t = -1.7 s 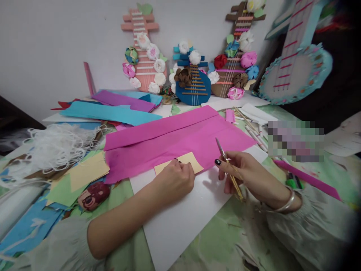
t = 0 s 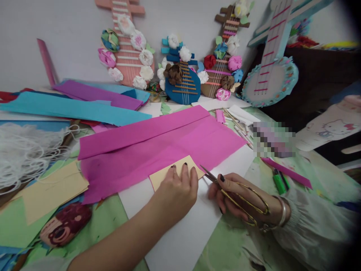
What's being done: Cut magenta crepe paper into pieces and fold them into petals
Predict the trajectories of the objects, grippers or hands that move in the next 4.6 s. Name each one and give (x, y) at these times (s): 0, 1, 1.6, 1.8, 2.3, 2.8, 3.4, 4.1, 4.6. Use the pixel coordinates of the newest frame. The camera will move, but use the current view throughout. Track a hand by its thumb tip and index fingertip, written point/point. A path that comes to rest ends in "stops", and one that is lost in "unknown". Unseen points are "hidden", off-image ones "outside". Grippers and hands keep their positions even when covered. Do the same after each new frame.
left hand: (188, 184)/(193, 169) (190, 178)/(193, 165) (192, 180)/(194, 166) (192, 180)/(194, 166) (191, 179)/(194, 167) (196, 179)/(194, 166) (202, 179)/(194, 166) stops

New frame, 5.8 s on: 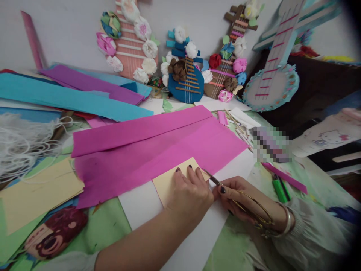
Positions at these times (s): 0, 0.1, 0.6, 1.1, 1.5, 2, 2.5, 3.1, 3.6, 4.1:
gold-handled scissors: (238, 199) (238, 198) (236, 197) (237, 198) (237, 198) (237, 197) (232, 194) (232, 194) (232, 194) (229, 191)
right hand: (217, 185)/(216, 202) (218, 184)/(216, 202) (215, 184)/(216, 201) (214, 188)/(219, 202) (215, 186)/(218, 202) (216, 184)/(217, 202) (212, 183)/(219, 201) (212, 184)/(223, 203) (211, 180)/(224, 202) (207, 181)/(221, 199)

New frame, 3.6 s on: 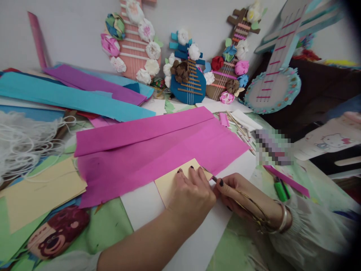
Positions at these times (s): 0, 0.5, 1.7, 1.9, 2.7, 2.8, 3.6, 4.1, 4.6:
gold-handled scissors: (235, 196) (231, 193) (231, 193) (231, 193) (230, 191) (230, 191) (229, 189) stops
right hand: (214, 182)/(226, 204) (209, 183)/(223, 201) (207, 184)/(220, 199) (208, 182)/(221, 199) (205, 184)/(220, 197) (205, 183)/(220, 197) (205, 181)/(221, 197) (204, 178)/(221, 197) (202, 179)/(221, 198)

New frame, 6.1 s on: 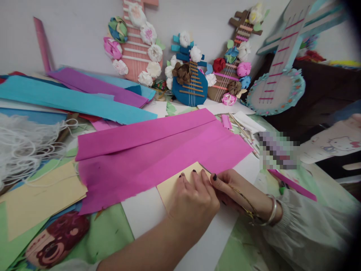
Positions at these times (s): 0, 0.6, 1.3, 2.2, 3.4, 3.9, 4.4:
gold-handled scissors: (228, 190) (226, 189) (225, 187) (230, 190) hidden hidden outside
pale yellow card template: (183, 184) (183, 184) (183, 184) (183, 184) (233, 227) stops
large magenta crepe paper sheet: (169, 155) (169, 155) (169, 155) (169, 155) (189, 158) stops
left hand: (202, 184)/(205, 171) (200, 184)/(204, 172) (199, 184)/(204, 174) (199, 185)/(205, 174) (206, 202)/(208, 193) (212, 182)/(208, 182) (212, 185)/(211, 185)

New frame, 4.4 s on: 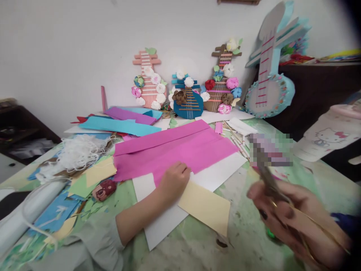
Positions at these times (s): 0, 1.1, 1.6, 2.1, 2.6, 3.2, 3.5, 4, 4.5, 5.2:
gold-handled scissors: (289, 209) (234, 175) (201, 154) (197, 154) (193, 155) (192, 157) stops
left hand: (188, 172)/(190, 173) (176, 168)/(178, 169) (169, 145)/(173, 146) (168, 146)/(170, 146) stops
right hand: (252, 200)/(241, 197) (225, 181)/(221, 171) (206, 156)/(199, 154) (200, 156)/(192, 155) (196, 157)/(187, 155) (194, 158)/(185, 156) stops

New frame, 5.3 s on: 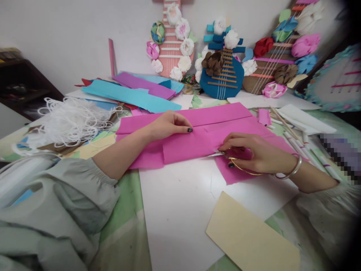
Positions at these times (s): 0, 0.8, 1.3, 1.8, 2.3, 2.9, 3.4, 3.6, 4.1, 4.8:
gold-handled scissors: (228, 157) (226, 157) (224, 157) (221, 158) (220, 158) (219, 158) (218, 159) (218, 158) (217, 159) (215, 160)
right hand: (231, 160)/(219, 153) (228, 158)/(216, 154) (224, 158)/(214, 155) (224, 160)/(216, 155) (224, 160)/(219, 156) (223, 160)/(219, 157) (221, 161)/(220, 158) (221, 161)/(221, 159) (219, 161)/(223, 158) (215, 161)/(224, 159)

